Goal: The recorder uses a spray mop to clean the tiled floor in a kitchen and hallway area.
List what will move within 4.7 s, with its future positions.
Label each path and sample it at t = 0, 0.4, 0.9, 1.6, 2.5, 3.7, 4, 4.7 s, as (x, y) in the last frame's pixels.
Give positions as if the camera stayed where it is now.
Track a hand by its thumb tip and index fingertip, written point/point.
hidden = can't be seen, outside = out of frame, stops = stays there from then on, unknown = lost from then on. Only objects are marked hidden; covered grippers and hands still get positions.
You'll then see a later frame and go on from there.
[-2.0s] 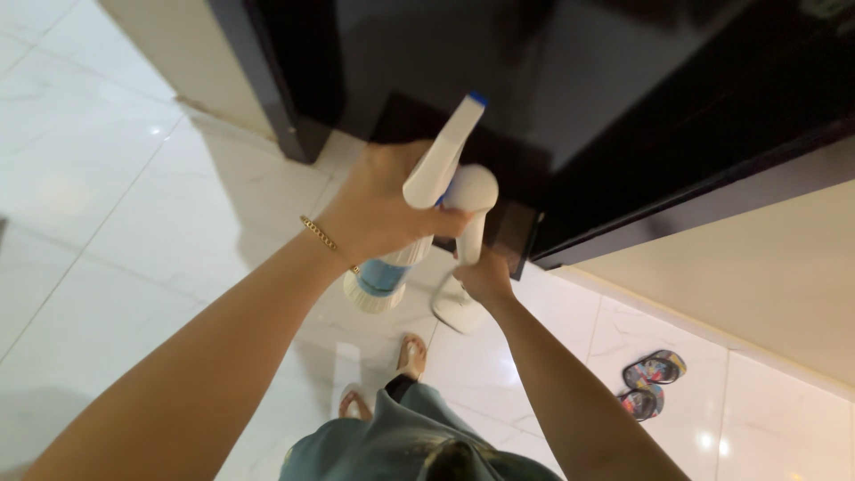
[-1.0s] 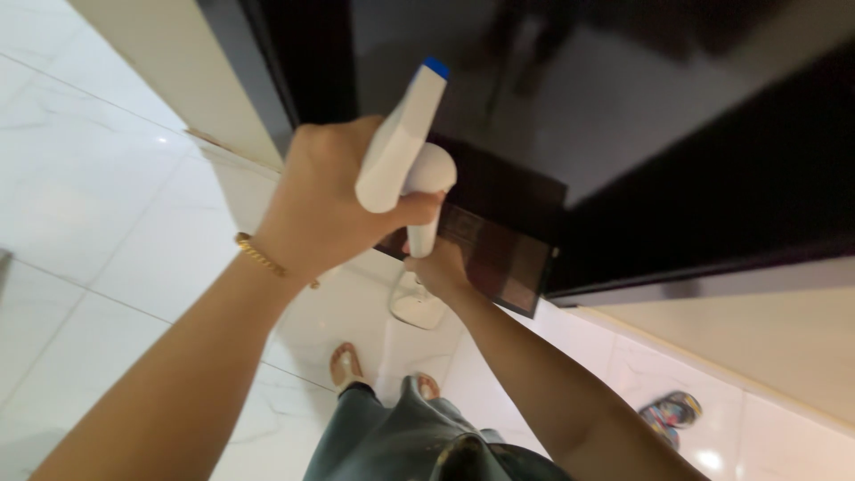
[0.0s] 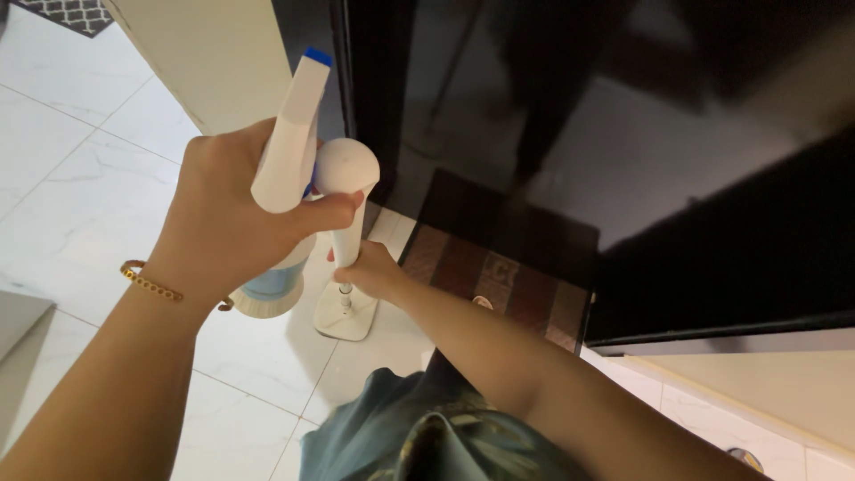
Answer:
white spray bottle with blue nozzle: (281, 194) (263, 207) (245, 192) (290, 172) (248, 113) (107, 165) (135, 155) (446, 207)
white flat mop: (346, 251) (338, 257) (330, 250) (348, 243) (317, 193) (254, 222) (274, 227) (469, 251)
left hand: (349, 209)/(324, 170) (334, 229)/(307, 179) (321, 219)/(296, 173) (355, 177)/(322, 142) (302, 110)/(280, 91) (182, 173)/(163, 145) (218, 166)/(180, 131) (500, 229)/(481, 191)
right hand: (336, 279)/(333, 262) (323, 287)/(325, 266) (321, 285)/(322, 256) (333, 274)/(331, 249) (318, 224)/(315, 203) (258, 261)/(281, 217) (281, 263)/(296, 227) (438, 260)/(443, 258)

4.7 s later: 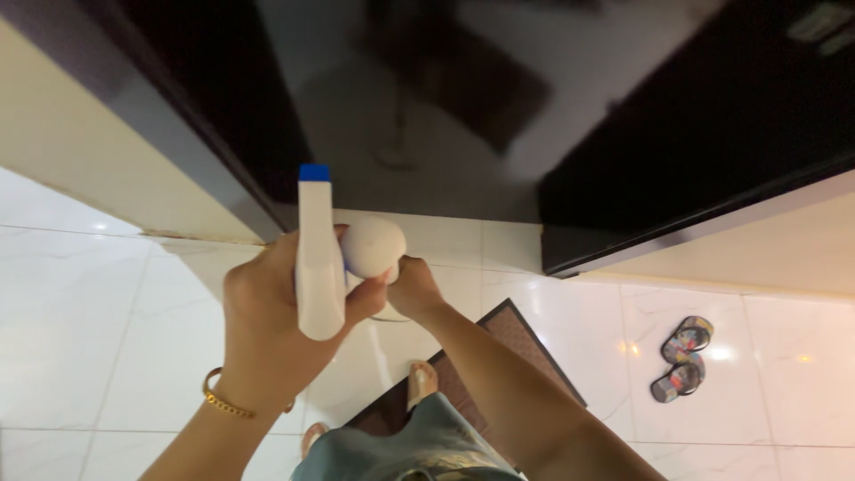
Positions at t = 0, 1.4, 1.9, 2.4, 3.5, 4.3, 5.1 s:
white spray bottle with blue nozzle: (319, 281) (284, 389) (269, 396) (364, 296) (376, 206) (90, 202) (350, 138)
white flat mop: (387, 271) (559, 227) (564, 227) (531, 228) (424, 239) (220, 264) (414, 195)
left hand: (384, 282)/(353, 249) (358, 337)/(359, 328) (338, 347)/(336, 340) (394, 282)/(369, 228) (431, 219)/(383, 148) (143, 213)/(82, 143) (395, 152)/(366, 94)
right hand: (371, 272)/(378, 266) (532, 243)/(536, 230) (535, 244)/(539, 230) (510, 246)/(513, 232) (417, 260)/(419, 243) (231, 278)/(243, 267) (410, 228)/(410, 209)

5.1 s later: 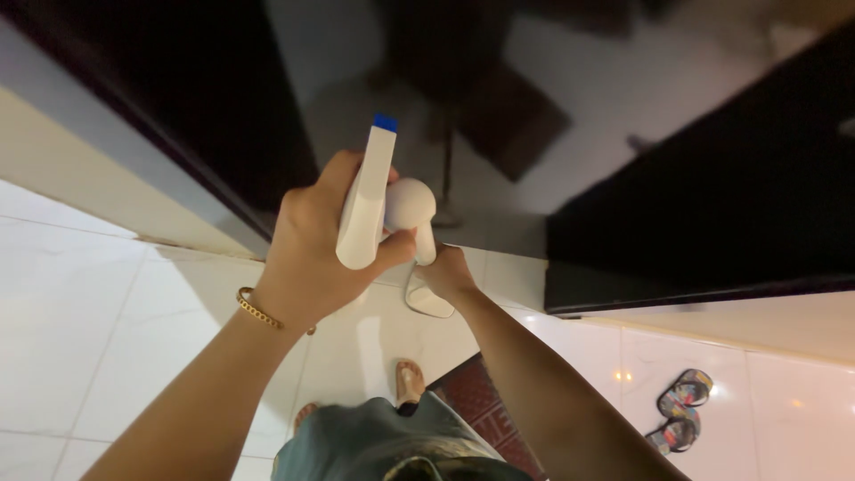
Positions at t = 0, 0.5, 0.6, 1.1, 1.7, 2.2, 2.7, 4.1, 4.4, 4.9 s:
white spray bottle with blue nozzle: (363, 220) (513, 209) (534, 214) (580, 235) (416, 223) (168, 268) (22, 366) outside outside outside
white flat mop: (425, 250) (521, 233) (536, 235) (569, 271) (448, 223) (287, 237) (200, 293) outside outside outside
left hand: (412, 237)/(386, 175) (543, 228)/(521, 161) (559, 231)/(541, 170) (597, 262)/(578, 200) (443, 245)/(407, 182) (206, 285)/(139, 222) (71, 377)/outside outside outside outside
right hand: (416, 268)/(418, 247) (484, 257)/(489, 248) (501, 253)/(505, 245) (518, 253)/(522, 232) (422, 251)/(425, 242) (297, 253)/(301, 245) (208, 302)/(209, 245) outside outside outside

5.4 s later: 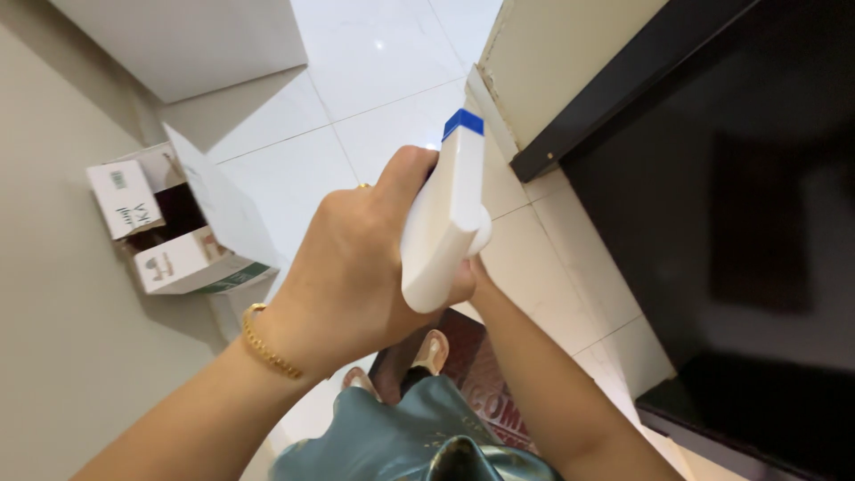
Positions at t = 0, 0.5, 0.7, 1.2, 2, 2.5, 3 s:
white spray bottle with blue nozzle: (438, 234) (483, 206) (443, 164) (294, 16) (455, 51) (573, 224) (468, 355)
white flat mop: (478, 238) (503, 196) (483, 181) (378, 125) (449, 139) (543, 209) (470, 278)
left hand: (469, 261)/(443, 173) (499, 222)/(487, 157) (468, 180)/(454, 124) (365, 42)/outside (504, 91)/outside (601, 235)/(579, 177) (506, 362)/(468, 288)
right hand: (421, 230)/(415, 215) (488, 208)/(481, 203) (479, 198)/(477, 193) (366, 171)/(370, 162) (397, 177)/(407, 143) (504, 211)/(499, 215) (449, 267)/(441, 262)

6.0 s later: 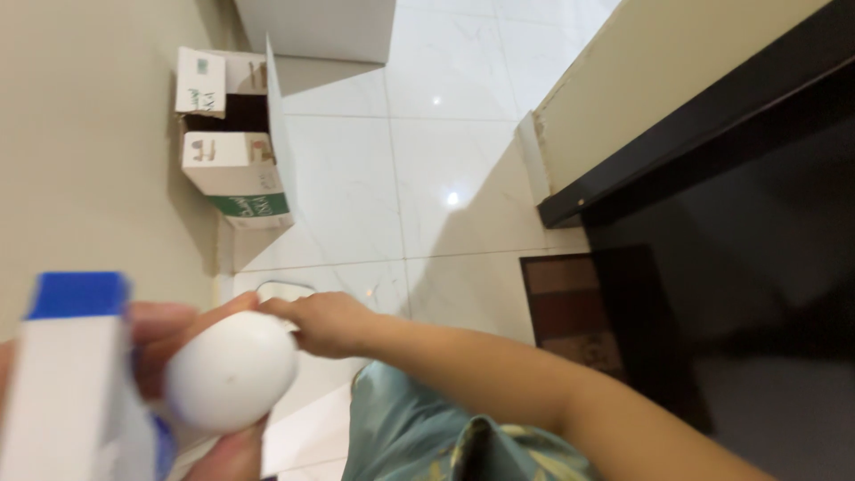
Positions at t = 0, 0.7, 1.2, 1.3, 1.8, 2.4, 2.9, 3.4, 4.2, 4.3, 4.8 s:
white spray bottle with blue nozzle: (77, 401) (298, 308) (500, 310) (530, 310) (594, 293) (341, 398) outside outside (154, 444) (186, 449) outside
white flat mop: (267, 334) (362, 293) (475, 283) (543, 257) (575, 249) (398, 270) (217, 355) (194, 431) (221, 264) (223, 266) (195, 392)
left hand: (189, 347)/(127, 256) (435, 374)/(393, 283) unknown
right hand: (283, 344)/(258, 315) (333, 325)/(317, 299) (478, 292)/(473, 275) (502, 283)/(497, 268) (542, 267)/(537, 256) (387, 290)/(382, 278) (238, 378)/(229, 361) (217, 462)/(175, 445) (243, 293)/(225, 281) (246, 290)/(228, 280) (231, 416)/(214, 402)

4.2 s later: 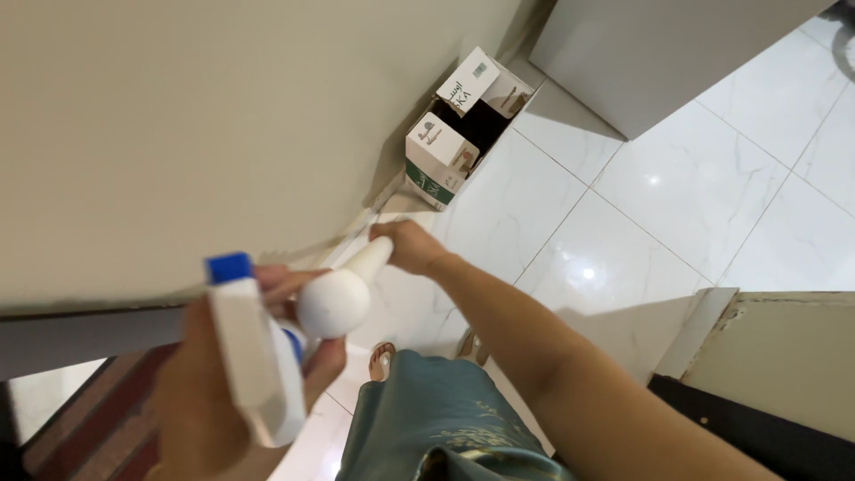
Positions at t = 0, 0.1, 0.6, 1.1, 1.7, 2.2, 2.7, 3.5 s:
white spray bottle with blue nozzle: (261, 361) (270, 371) (145, 432) (195, 387) (400, 335) (457, 331) (239, 312) (543, 278)
white flat mop: (377, 253) (377, 253) (299, 324) (362, 310) (508, 254) (531, 252) (428, 278) (567, 292)
left hand: (138, 347)/(62, 279) (119, 350)/(45, 286) (118, 387)/(48, 312) (325, 379)/(284, 309) (458, 348)/(433, 295) (485, 339)/(474, 293) (242, 383)/(238, 323) (580, 339)/(592, 273)
right hand: (373, 263)/(370, 245) (376, 262)/(373, 246) (304, 334)/(303, 316) (354, 318)/(351, 300) (491, 256)/(490, 249) (516, 254)/(516, 242) (418, 295)/(425, 271) (517, 306)/(520, 284)

